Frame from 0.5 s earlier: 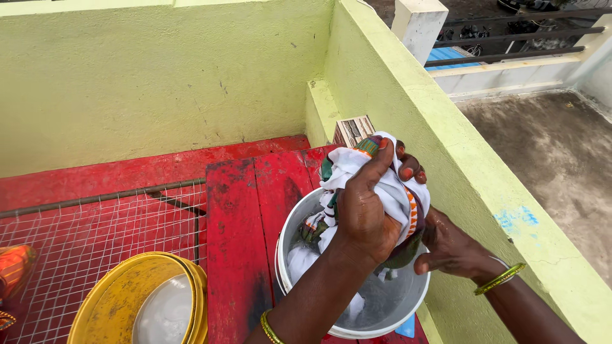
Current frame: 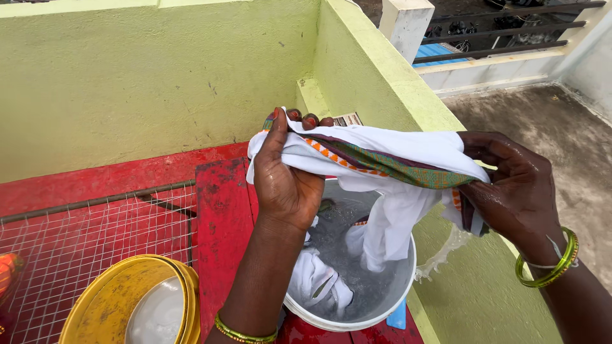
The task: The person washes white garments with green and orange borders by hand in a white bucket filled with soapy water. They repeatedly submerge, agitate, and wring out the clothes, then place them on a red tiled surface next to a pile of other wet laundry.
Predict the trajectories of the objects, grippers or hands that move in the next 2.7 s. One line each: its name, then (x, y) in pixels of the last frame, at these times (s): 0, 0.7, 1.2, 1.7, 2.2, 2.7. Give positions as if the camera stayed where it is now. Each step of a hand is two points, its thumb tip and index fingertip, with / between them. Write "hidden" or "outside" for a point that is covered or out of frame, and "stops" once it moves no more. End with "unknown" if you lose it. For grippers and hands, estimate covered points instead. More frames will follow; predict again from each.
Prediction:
white garment with green and orange border: (378, 167) (376, 165) (331, 159) (323, 157) (366, 185) (341, 195)
left hand: (274, 111)/(292, 120) (326, 160)/(259, 93) (354, 213)/(333, 171) (286, 88)/(309, 70) (349, 195)/(341, 211) (273, 219)/(270, 199)
right hand: (449, 188)/(447, 152) (467, 117)/(456, 110) (395, 113)/(389, 103) (351, 266)/(350, 187) (445, 170)/(431, 157) (391, 202)/(370, 146)

